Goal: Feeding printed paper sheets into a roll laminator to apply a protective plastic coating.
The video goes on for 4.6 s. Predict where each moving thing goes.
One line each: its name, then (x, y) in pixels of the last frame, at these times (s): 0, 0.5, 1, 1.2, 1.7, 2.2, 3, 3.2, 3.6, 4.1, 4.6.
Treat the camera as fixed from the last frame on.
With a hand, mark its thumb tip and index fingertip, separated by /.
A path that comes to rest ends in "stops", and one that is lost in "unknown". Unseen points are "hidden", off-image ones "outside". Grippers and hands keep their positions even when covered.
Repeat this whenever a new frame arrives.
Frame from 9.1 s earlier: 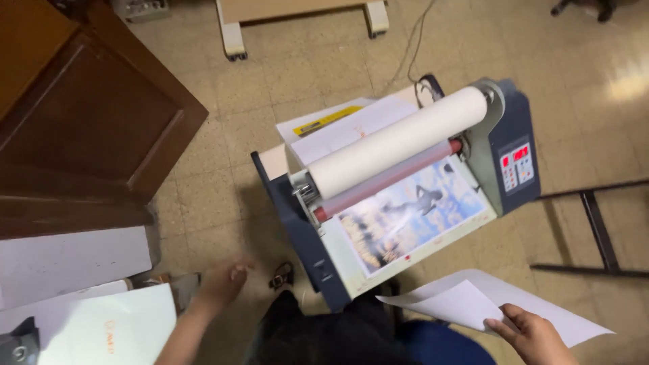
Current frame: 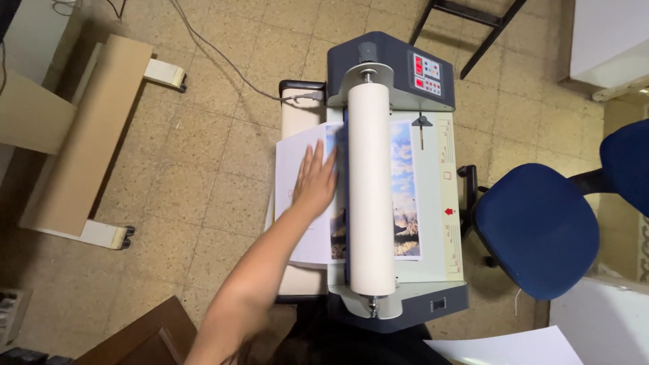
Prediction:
printed paper sheet with orange logo and sky picture: hidden (566, 245) (548, 179) (508, 191) (438, 192) (440, 192) (437, 190) stops
left hand: (334, 171)/(333, 148) (277, 333)/(255, 330) (439, 364)/(437, 360) (480, 354)/(484, 344) (472, 228)/(457, 216) (451, 217)/(432, 210) (455, 221)/(438, 216) (455, 221)/(437, 217) (455, 221)/(435, 217) (454, 220)/(435, 216) (450, 222)/(429, 220)

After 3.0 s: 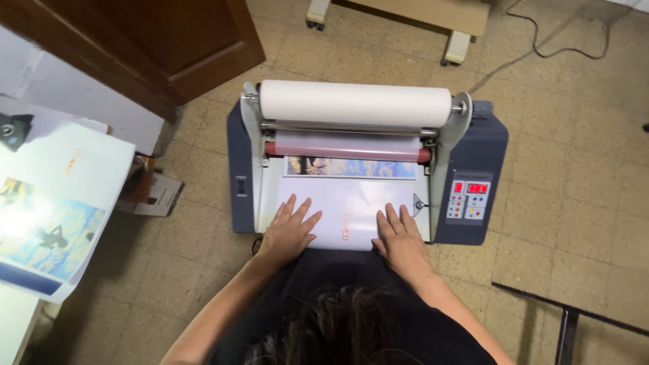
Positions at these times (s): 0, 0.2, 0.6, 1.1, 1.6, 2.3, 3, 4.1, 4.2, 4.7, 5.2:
left hand: (316, 234)/(322, 212) (316, 235)/(321, 211) (316, 235)/(320, 212) (317, 235)/(321, 212) (315, 228)/(318, 207) (313, 224)/(311, 203) (306, 221)/(303, 203) (305, 217)/(304, 198) stops

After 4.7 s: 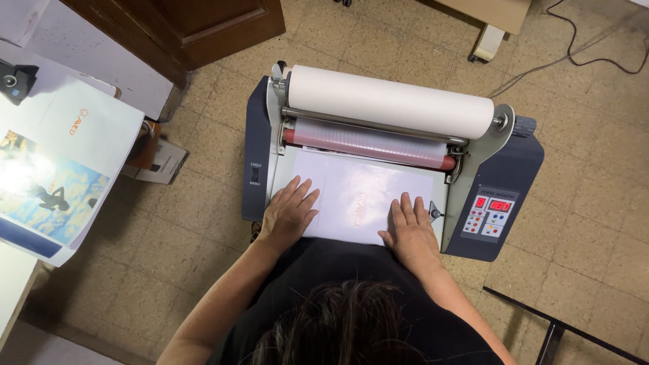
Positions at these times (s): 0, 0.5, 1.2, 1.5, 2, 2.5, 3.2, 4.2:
printed paper sheet with orange logo and sky picture: (360, 200) (361, 198) (361, 197) (361, 196) (359, 197) (360, 197) (358, 201) (358, 216)
left hand: (316, 210)/(318, 191) (315, 208)/(317, 188) (316, 205)/(318, 186) (317, 203)/(318, 183) (318, 200)/(320, 180) (320, 198)/(321, 178) (320, 196)/(322, 176) (292, 306)/(281, 291)

